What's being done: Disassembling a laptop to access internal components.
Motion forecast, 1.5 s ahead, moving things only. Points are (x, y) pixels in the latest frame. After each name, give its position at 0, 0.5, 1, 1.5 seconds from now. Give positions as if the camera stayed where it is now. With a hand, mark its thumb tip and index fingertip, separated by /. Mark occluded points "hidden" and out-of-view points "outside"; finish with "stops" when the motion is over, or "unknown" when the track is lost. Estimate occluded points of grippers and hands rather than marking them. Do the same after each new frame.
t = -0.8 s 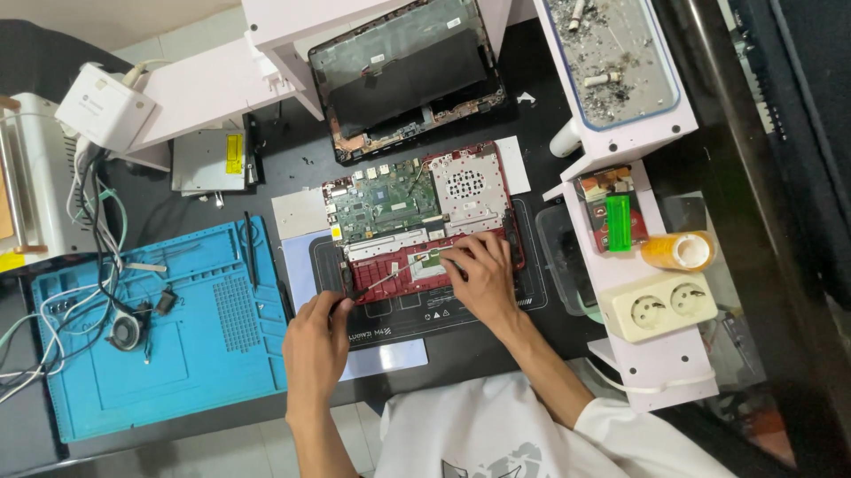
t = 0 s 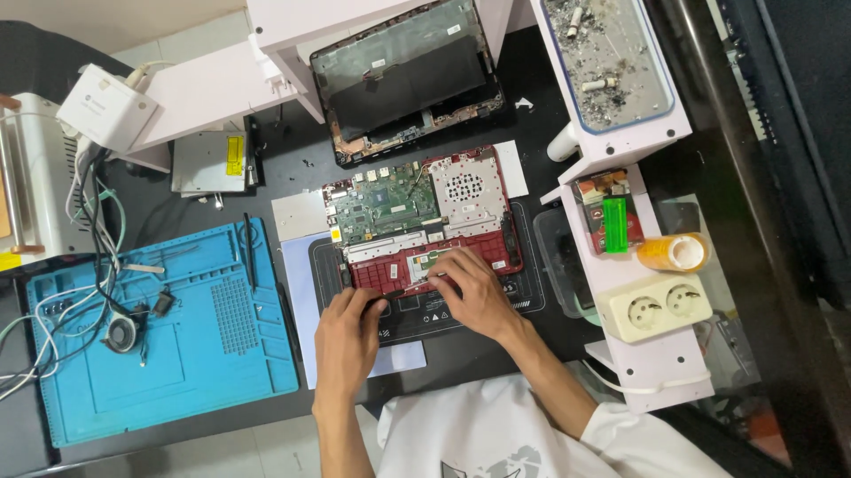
thin black speaker cable: (403, 289) (382, 277) (385, 267) (416, 272)
left hand: (380, 302)/(375, 298) (366, 289)/(364, 281) (366, 278)/(366, 271) (390, 278)/(404, 251)
right hand: (434, 280)/(436, 274) (451, 279)/(451, 262) (448, 290)/(442, 275) (443, 284)/(440, 270)

